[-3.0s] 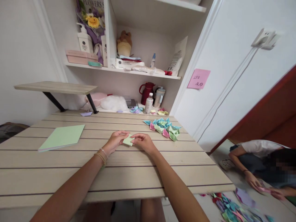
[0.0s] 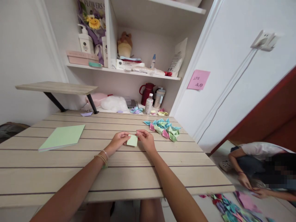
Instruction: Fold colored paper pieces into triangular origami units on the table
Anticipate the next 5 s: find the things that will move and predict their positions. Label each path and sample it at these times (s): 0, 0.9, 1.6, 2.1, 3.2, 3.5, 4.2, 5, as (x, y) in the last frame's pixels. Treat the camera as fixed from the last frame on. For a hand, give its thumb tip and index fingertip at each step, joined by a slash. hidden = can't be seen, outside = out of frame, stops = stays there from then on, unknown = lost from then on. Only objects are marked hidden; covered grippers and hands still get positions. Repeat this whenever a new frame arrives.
small folded light green origami piece: (132, 141) (133, 133) (132, 136) (131, 135) (130, 136) (132, 140) (133, 137) (132, 136)
right hand: (137, 134)/(137, 132) (138, 134)/(136, 134) (136, 136)/(136, 136) (135, 136)/(135, 132) (132, 140)/(133, 133) (134, 138)/(133, 136) stops

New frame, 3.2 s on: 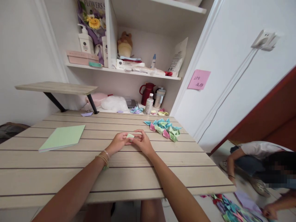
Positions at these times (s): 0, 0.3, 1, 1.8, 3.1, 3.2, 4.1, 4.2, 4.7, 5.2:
right hand: (133, 140)/(134, 133) (135, 138)/(133, 136) (136, 139)/(134, 136) (136, 137)/(134, 136) (134, 140)/(131, 137) (134, 140)/(131, 137) (134, 141)/(132, 142) (135, 140)/(133, 141) (138, 137)/(136, 138) (136, 139)/(136, 138)

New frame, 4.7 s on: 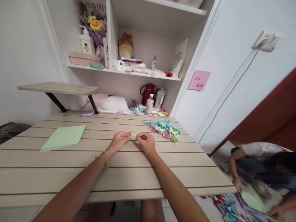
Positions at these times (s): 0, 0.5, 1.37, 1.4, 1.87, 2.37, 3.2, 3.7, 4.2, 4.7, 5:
left hand: (132, 138)/(132, 134) (133, 140)/(134, 134) (133, 141)/(135, 130) (133, 141)/(134, 130) (136, 142)/(133, 129) (135, 142)/(134, 129) (139, 146)/(136, 129) (136, 141)/(137, 134) (133, 138)/(131, 134) stops

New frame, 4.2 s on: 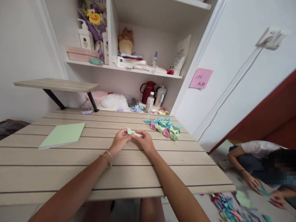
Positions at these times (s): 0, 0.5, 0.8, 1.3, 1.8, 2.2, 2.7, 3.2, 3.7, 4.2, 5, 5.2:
small folded light green origami piece: (133, 133) (134, 136) (134, 135) (132, 134) (132, 133) (130, 133) (148, 123) hidden hidden hidden hidden hidden
light green square paper sheet: (64, 134) (64, 134) (64, 134) (64, 134) (64, 134) (64, 134) (64, 134) (66, 134) (66, 134) (137, 126) (134, 128) (136, 134)
left hand: (133, 136)/(132, 132) (132, 136)/(132, 133) (132, 136)/(132, 132) (131, 135)/(130, 130) (128, 131)/(128, 128) (126, 131)/(126, 127) (121, 133)/(121, 126) (82, 140)/(78, 143) (76, 139)/(77, 143) (126, 125)/(126, 125) (127, 134)/(125, 132) (129, 134)/(127, 129)
right hand: (134, 137)/(135, 133) (134, 140)/(135, 135) (135, 139)/(137, 134) (138, 136)/(138, 134) (138, 137)/(135, 136) (136, 140)/(134, 137) (151, 130)/(149, 128) (150, 132)/(152, 124) (139, 138)/(137, 133) (144, 132)/(145, 126) (140, 135)/(139, 134) (143, 132)/(142, 130)

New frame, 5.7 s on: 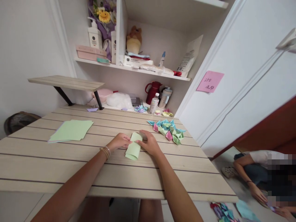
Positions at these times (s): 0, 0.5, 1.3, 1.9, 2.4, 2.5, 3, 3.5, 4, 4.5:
light green square paper sheet: (134, 146) (134, 148) (134, 147) (133, 147) (132, 146) (133, 147) (134, 139) (132, 140) (134, 142) (135, 141)
left hand: (134, 143)/(133, 143) (133, 143)/(132, 142) (133, 143)/(131, 142) (133, 142)/(131, 142) (132, 142)/(131, 142) (132, 142)/(131, 142) (131, 137)/(131, 136) (132, 132)/(134, 132) (135, 139)/(134, 135) (134, 135)/(135, 131)
right hand: (138, 142)/(140, 131) (133, 154)/(134, 138) (138, 147)/(136, 145) (137, 161)/(137, 142) (138, 162)/(139, 139) (138, 161)/(140, 137) (139, 145)/(137, 136) (139, 141)/(141, 144) (139, 140)/(138, 138) (140, 138)/(141, 132)

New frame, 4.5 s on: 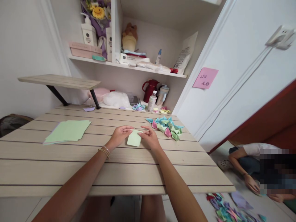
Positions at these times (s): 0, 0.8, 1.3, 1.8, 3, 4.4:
light green square paper sheet: (135, 138) (132, 136) (133, 137) (137, 136) (139, 143) (141, 140)
left hand: (134, 132)/(134, 129) (133, 131)/(133, 128) (134, 133)/(135, 130) (134, 131)/(133, 129) (136, 139)/(135, 139) (134, 136)/(134, 134)
right hand: (140, 135)/(140, 129) (140, 135)/(140, 133) (141, 134)/(140, 134) (145, 130)/(143, 131) (142, 135)/(142, 137) (147, 129)/(141, 129)

